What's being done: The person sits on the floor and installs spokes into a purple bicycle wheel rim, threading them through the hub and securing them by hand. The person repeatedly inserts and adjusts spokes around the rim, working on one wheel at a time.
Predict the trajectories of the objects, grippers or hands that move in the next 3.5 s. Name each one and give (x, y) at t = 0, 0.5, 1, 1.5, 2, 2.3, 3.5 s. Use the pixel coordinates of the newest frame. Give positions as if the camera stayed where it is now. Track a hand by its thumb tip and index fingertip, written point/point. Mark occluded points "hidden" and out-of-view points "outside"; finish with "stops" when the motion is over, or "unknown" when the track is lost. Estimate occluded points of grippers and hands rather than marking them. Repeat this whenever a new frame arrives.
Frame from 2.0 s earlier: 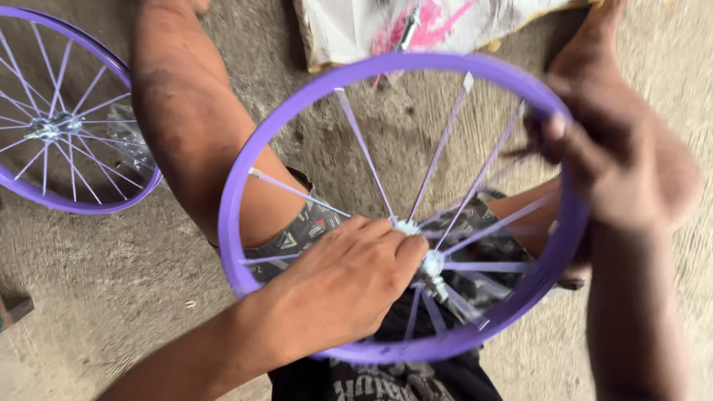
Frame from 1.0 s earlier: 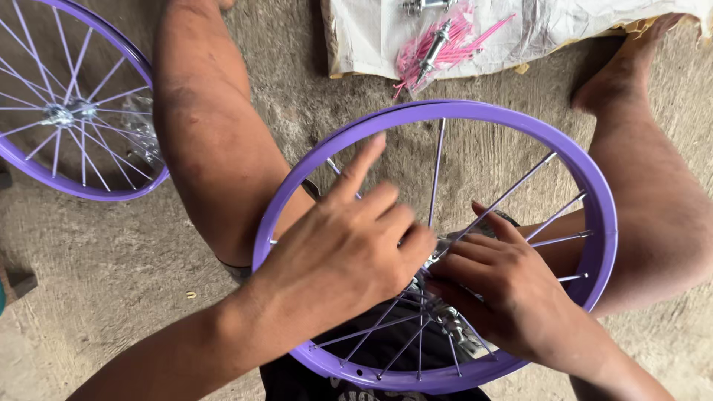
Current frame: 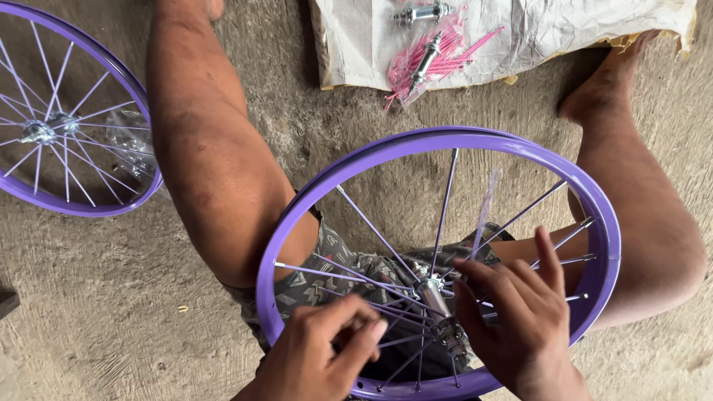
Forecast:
purple spoked bicycle wheel: (437, 273) (427, 272) (418, 280) (407, 277) (406, 275) (404, 279) (408, 284)
left hand: (377, 321)/(376, 321) (483, 233)/(471, 223) (468, 204)/(456, 219) (446, 193)/(444, 225) (440, 192)/(445, 222) (443, 194)/(440, 225) (441, 200)/(442, 228)
right hand: (462, 281)/(461, 263) (452, 281)/(456, 261) (490, 361)/(496, 353) (466, 400)/(458, 383) (472, 396)/(462, 379) (466, 390)/(454, 377) outside/(461, 393)

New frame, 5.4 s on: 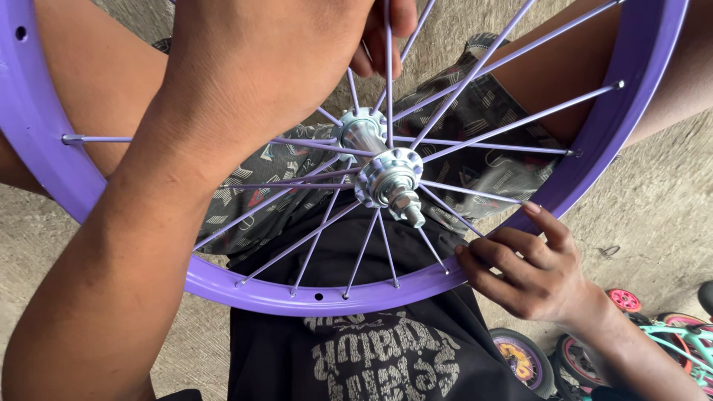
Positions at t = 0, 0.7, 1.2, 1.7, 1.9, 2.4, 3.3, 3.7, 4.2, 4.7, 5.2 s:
left hand: outside/(392, 31) outside/(385, 34) outside/(371, 38) outside/(375, 34) outside/(375, 34) outside/(377, 31) outside/(380, 32) outside/(377, 34) outside/(373, 34) outside/(345, 6) outside
right hand: (470, 257)/(460, 254) (451, 273)/(483, 273) (445, 260)/(466, 264) (442, 259)/(457, 252) (445, 254)/(453, 248) (443, 253)/(453, 250) (442, 253)/(453, 250) (443, 257)/(462, 249) (486, 279)/(500, 274) outside/(498, 391) outside/(530, 391)

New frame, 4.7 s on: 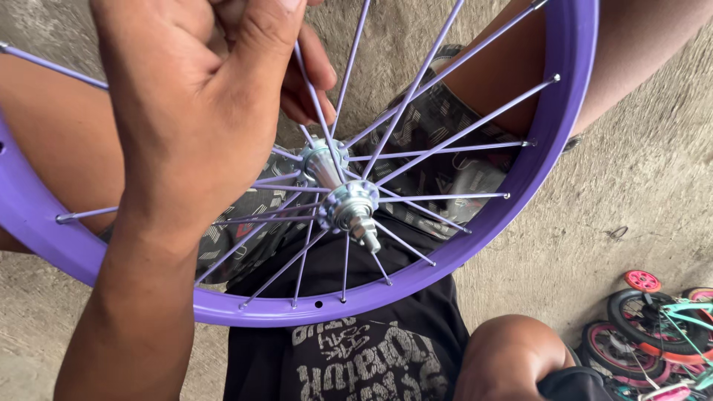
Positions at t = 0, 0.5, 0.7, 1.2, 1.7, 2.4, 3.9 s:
purple spoked bicycle wheel: (329, 173) (329, 179) (330, 178) (335, 189) (336, 190) (348, 192) (357, 179)
left hand: (270, 7)/(294, 45) (269, 10)/(304, 29) (281, 8)/(313, 30) outside/(309, 42) (268, 13)/(304, 40) (277, 9)/(312, 48) outside/(328, 36)
right hand: outside/(493, 391) outside/(521, 388) (531, 400)/(524, 373) (507, 238)/(517, 209) (512, 234)/(530, 208) (517, 231)/(528, 214) (526, 227)/(547, 200)

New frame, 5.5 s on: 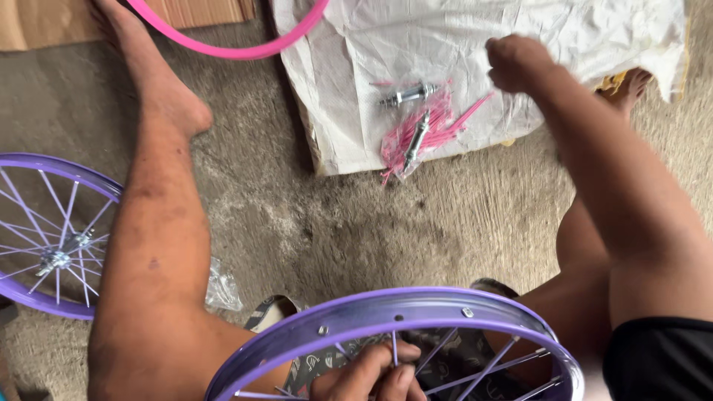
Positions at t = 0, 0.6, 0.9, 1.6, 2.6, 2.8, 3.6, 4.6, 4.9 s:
purple spoked bicycle wheel: (396, 362) (423, 374) (425, 367) (416, 377) (424, 383) (424, 381) (423, 390) stops
left hand: (243, 55)/(251, 53) (243, 58)/(247, 56) (386, 267)/(390, 263) (432, 311)/(431, 275) (454, 288)/(470, 253) (456, 284)/(471, 251) (458, 268)/(466, 251) (439, 259)/(460, 243) (437, 255)/(459, 265)
right hand: (485, 76)/(491, 66) (451, 129)/(463, 121) (448, 112)/(460, 121) (472, 226)/(453, 217) (483, 248)/(460, 238) (483, 250)/(459, 237) (477, 260)/(460, 249) (471, 260)/(448, 247) (470, 260)/(448, 248)

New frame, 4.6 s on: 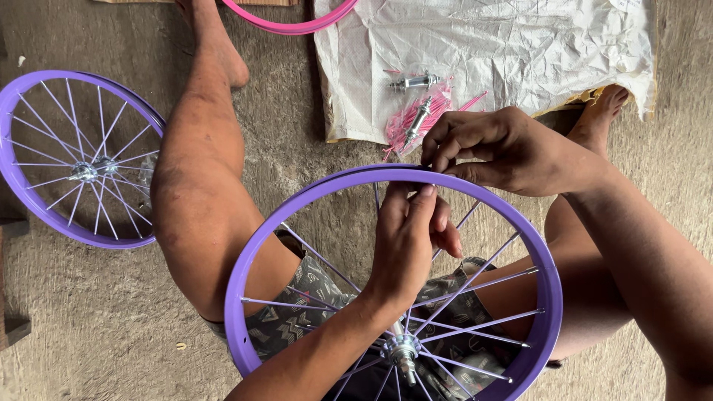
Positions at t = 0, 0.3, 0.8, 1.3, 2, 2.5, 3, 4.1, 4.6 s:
left hand: (424, 185)/(444, 177) (423, 184)/(442, 200) (414, 190)/(433, 203) (411, 191)/(434, 196) (417, 186)/(439, 201) (422, 185)/(441, 203) (417, 187)/(439, 203) (417, 189)/(436, 198) (414, 187)/(437, 206)

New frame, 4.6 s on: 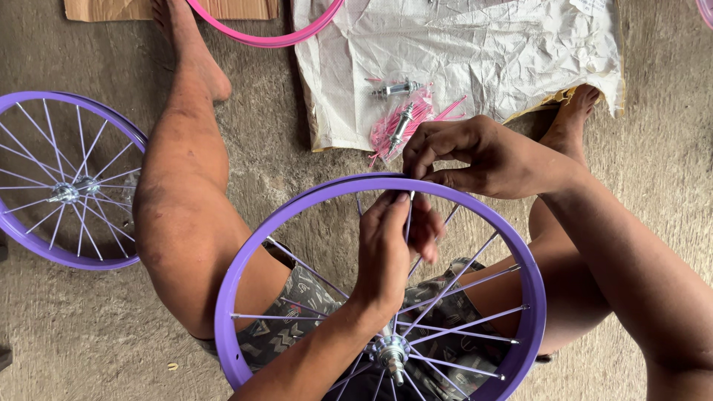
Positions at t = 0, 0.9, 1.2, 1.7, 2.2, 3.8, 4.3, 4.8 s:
purple spoked bicycle wheel: (382, 314) (393, 301) (395, 302) (395, 317) (376, 321) (347, 287) (370, 288) (393, 295)
left hand: (400, 192)/(423, 209) (381, 306)/(398, 280) (377, 324)/(387, 308) (396, 311)/(395, 293) (380, 304)/(383, 303) (205, 27)/(153, 12) (358, 261)/(359, 251) (396, 266)/(403, 261)
right hand: (429, 195)/(411, 180) (428, 187)/(396, 165) (427, 176)/(403, 158) (440, 190)/(418, 166) (467, 213)/(440, 186) (455, 1)/(453, 9) (441, 111)/(450, 113) (462, 76)/(465, 73)

